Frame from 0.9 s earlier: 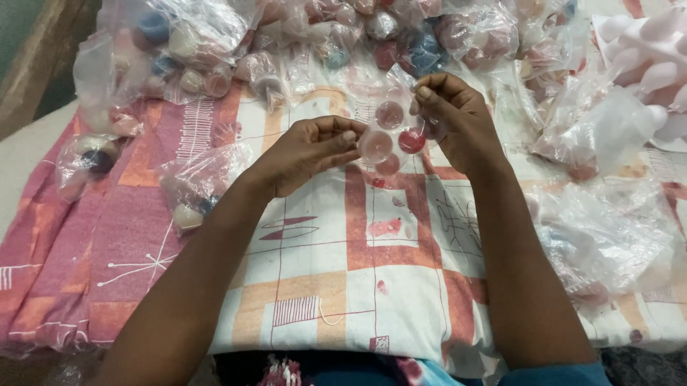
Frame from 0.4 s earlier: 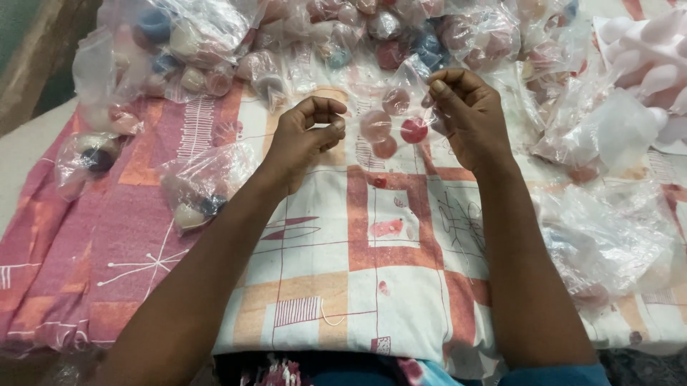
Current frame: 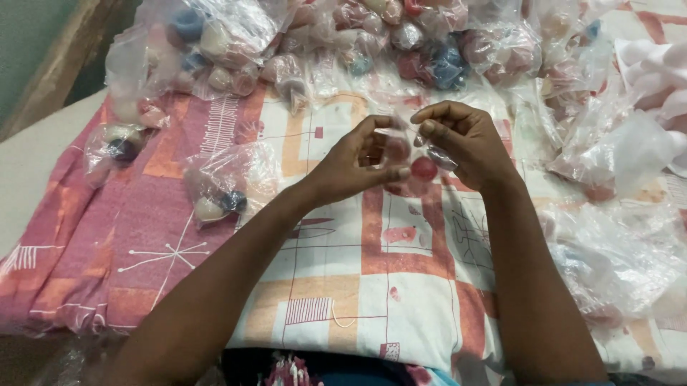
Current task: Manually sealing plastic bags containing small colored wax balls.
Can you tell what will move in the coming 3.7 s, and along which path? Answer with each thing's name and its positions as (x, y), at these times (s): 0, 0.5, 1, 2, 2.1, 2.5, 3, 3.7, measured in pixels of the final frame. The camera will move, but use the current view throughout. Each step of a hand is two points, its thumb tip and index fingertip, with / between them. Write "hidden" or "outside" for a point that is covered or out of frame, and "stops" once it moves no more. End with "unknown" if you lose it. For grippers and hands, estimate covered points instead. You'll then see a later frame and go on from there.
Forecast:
clear bag of pink and red wax balls: (408, 159) (341, 174) (347, 154) (270, 199) (240, 216) outside outside hidden
clear bag of blue and cream wax balls: (225, 188) (225, 188) (225, 188) (301, 190) (278, 198) (122, 329) hidden hidden
left hand: (404, 172)/(398, 120) (345, 148)/(338, 125) (259, 176)/(255, 154) (268, 178)/(247, 160) (233, 190)/(210, 176) outside outside (217, 225)/(209, 209)
right hand: (430, 124)/(422, 119) (374, 157)/(371, 154) (379, 136)/(374, 133) (303, 176)/(309, 163) (272, 183)/(273, 167) (18, 363)/(21, 342) outside (219, 234)/(209, 224)

